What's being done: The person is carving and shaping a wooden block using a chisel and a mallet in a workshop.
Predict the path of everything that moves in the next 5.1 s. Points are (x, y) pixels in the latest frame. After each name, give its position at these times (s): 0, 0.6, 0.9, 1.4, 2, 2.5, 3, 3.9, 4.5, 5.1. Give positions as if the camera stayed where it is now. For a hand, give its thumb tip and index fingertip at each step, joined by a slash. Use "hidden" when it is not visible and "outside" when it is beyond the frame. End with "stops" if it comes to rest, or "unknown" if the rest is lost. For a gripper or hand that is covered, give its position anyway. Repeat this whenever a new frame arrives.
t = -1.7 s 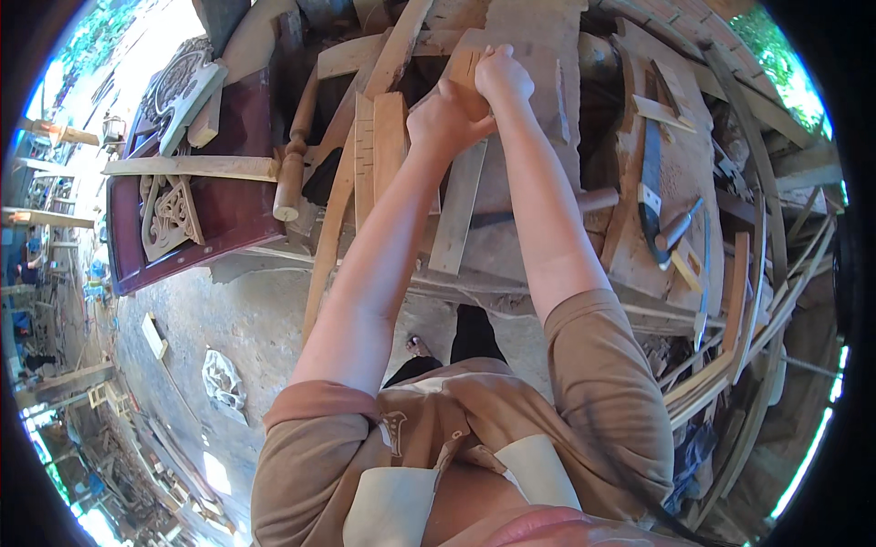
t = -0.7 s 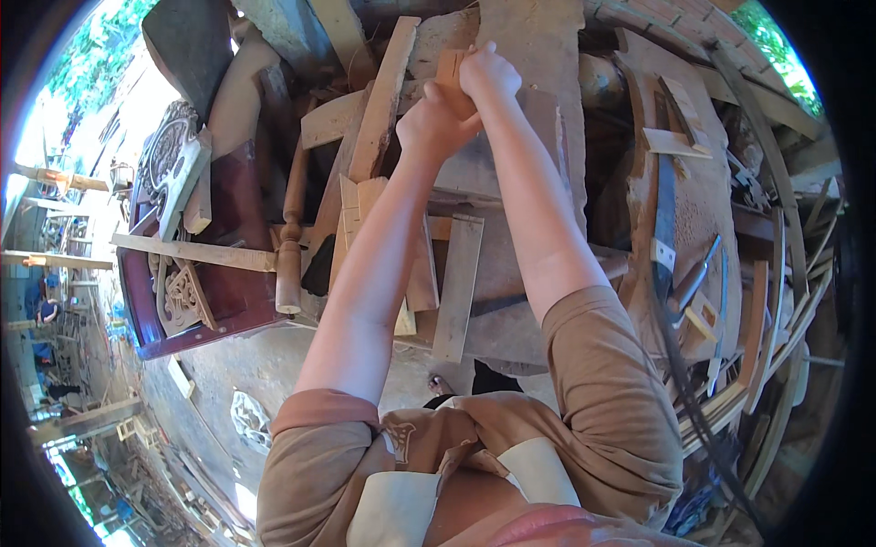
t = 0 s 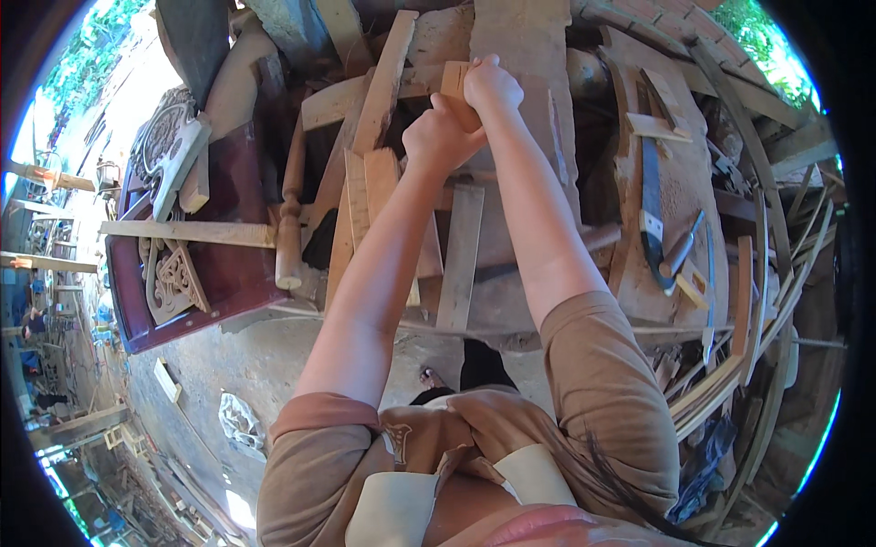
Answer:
solid rectangular wooden block: (457, 90) (467, 65) (479, 107) (478, 88) (489, 97) (498, 126) (501, 63) (509, 120) (505, 65) (532, 132)
left hand: (496, 128)/(438, 113) (507, 95)/(451, 84) (519, 146)/(462, 129) (520, 123)/(465, 112) (529, 133)/(472, 119) (539, 169)/(482, 149) (539, 92)/(485, 80) (548, 165)/(490, 144) (544, 96)/(489, 83) (573, 179)/(516, 157)
right hand: (478, 62)/(490, 69) (487, 41)/(498, 47) (502, 75)/(512, 83) (501, 59)/(510, 67) (510, 66)/(520, 74) (522, 91)/(531, 99) (519, 39)/(528, 47) (533, 90)/(541, 97) (522, 40)/(529, 50) (556, 100)/(560, 108)

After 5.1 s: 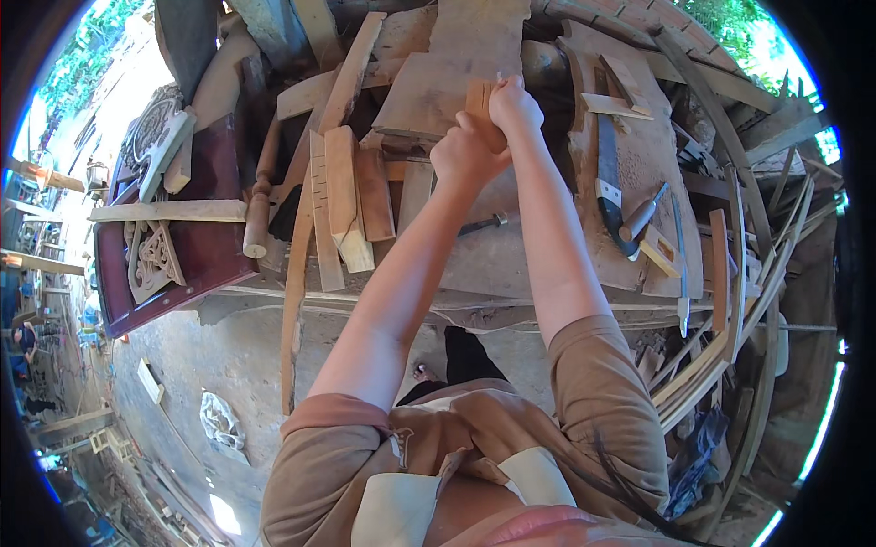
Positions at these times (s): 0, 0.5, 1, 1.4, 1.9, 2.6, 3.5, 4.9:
solid rectangular wooden block: (480, 109) (479, 59) (483, 103) (481, 104) (465, 46) (449, 111) (423, 82) (404, 93)
left hand: (518, 146)/(464, 132) (514, 83)/(465, 77) (521, 136)/(468, 123) (520, 138)/(465, 125) (501, 69)/(451, 63) (488, 142)/(434, 130) (463, 107)/(410, 102) (442, 119)/(391, 114)
right hand: (503, 81)/(511, 90) (496, 38)/(505, 45) (503, 72)/(511, 80) (500, 75)/(510, 82) (480, 28)/(491, 33) (472, 77)/(482, 86) (444, 55)/(455, 61) (426, 64)/(439, 69)

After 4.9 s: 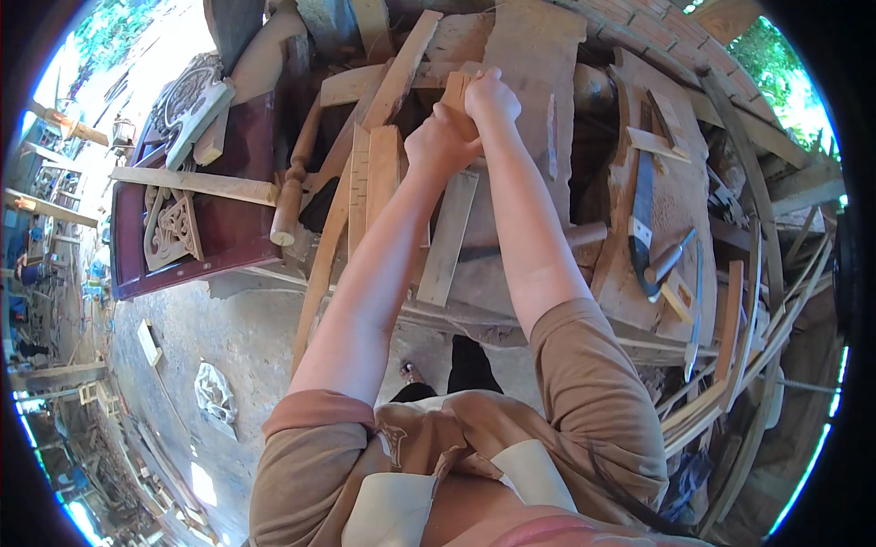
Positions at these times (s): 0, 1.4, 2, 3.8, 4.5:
solid rectangular wooden block: (457, 101) (474, 130) (499, 63) (503, 108) (503, 108)
curved wooden mallet stick: (730, 319) (730, 319) (730, 319) (730, 319) (722, 301)
left hand: (493, 135)/(440, 120) (503, 176)/(452, 146) (528, 92)/(479, 77) (553, 274)/(548, 269) (627, 278)/(619, 256)
right hand: (481, 74)/(492, 81) (501, 102)/(511, 110) (514, 45)/(521, 54) (694, 340)/(690, 343) (712, 341)/(724, 339)

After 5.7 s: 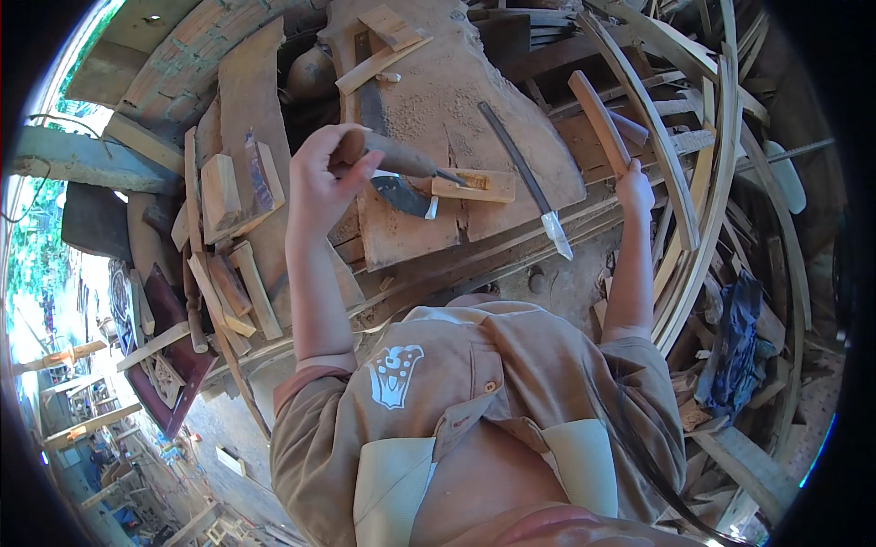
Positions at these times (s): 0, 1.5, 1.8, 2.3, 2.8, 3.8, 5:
curved wooden mallet stick: (601, 123) outside (505, 25) (578, 61) (622, 140) (592, 156) (592, 156)
narrow chisel with wooden handle: (397, 156) (422, 134) (403, 137) (398, 146) (379, 121) (412, 121) (425, 126)
wide chisel with wooden handle: (303, 248) (303, 248) (303, 248) (303, 248) (303, 248) (303, 248) (269, 186)
left hand: (377, 151)/(364, 136) (442, 118)/(428, 117) (422, 119)/(412, 124) (412, 128)/(402, 130) (312, 117)/(336, 116) (383, 146)/(421, 126) (252, 145)/(259, 141)
right hand: (619, 173)/(633, 167) (628, 86)/(638, 46) (608, 96)/(608, 39) (629, 126)/(637, 105) (626, 165)/(643, 153) outside (543, 107)/(541, 99)

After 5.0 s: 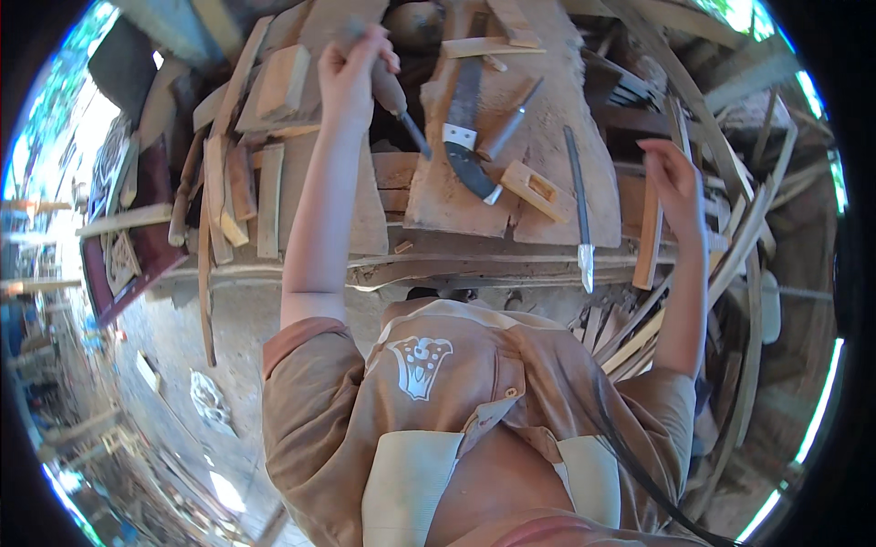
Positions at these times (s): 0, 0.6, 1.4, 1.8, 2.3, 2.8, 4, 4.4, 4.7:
curved wooden mallet stick: (650, 219) (651, 193) (645, 195) (646, 196) (648, 196) (648, 196) (650, 201) (689, 150) (648, 123)
wide chisel with wooden handle: (387, 90) (515, 124) (579, 138) (595, 141) (605, 126) (611, 122) (579, 103) (575, 99) (578, 107)
small mortised wooden block: (538, 191) (538, 191) (545, 198) (549, 199) (559, 170) (560, 171) (559, 171) stops
left hand: (391, 43)/(394, 44) (502, 68)/(498, 79) (580, 118)/(577, 109) (599, 93)/(596, 105) (620, 98)/(608, 102) (630, 93)/(615, 97) (595, 86)/(582, 88) (591, 87)/(578, 87) (597, 94)/(585, 80)
right hand: (649, 163)/(643, 155) (644, 216)/(658, 214) (645, 237)/(663, 236) (643, 239)/(654, 242) (642, 238)/(653, 242) (641, 235)/(654, 242) (643, 235)/(656, 243) (707, 209)/(717, 200) (695, 192)/(707, 161)

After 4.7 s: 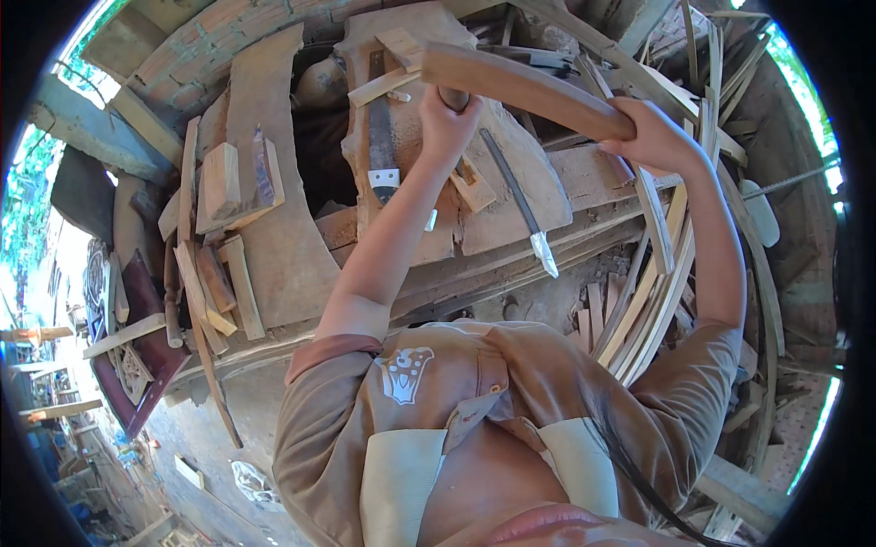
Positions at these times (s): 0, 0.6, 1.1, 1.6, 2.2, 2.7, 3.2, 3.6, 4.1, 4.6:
curved wooden mallet stick: (541, 93) (604, 21) (567, 43) (533, 78) (600, 43) (515, 76) (532, 71) (516, 77) (551, 141) (551, 144)
right hand: (607, 138)/(610, 101) (603, 87)/(610, 48) (586, 101)/(594, 71) (573, 121)/(583, 91) (573, 91)/(578, 45) (570, 109)/(576, 66) (587, 108)/(598, 72) (567, 125)/(576, 81) (580, 175)/(590, 168) (568, 178)/(582, 171)

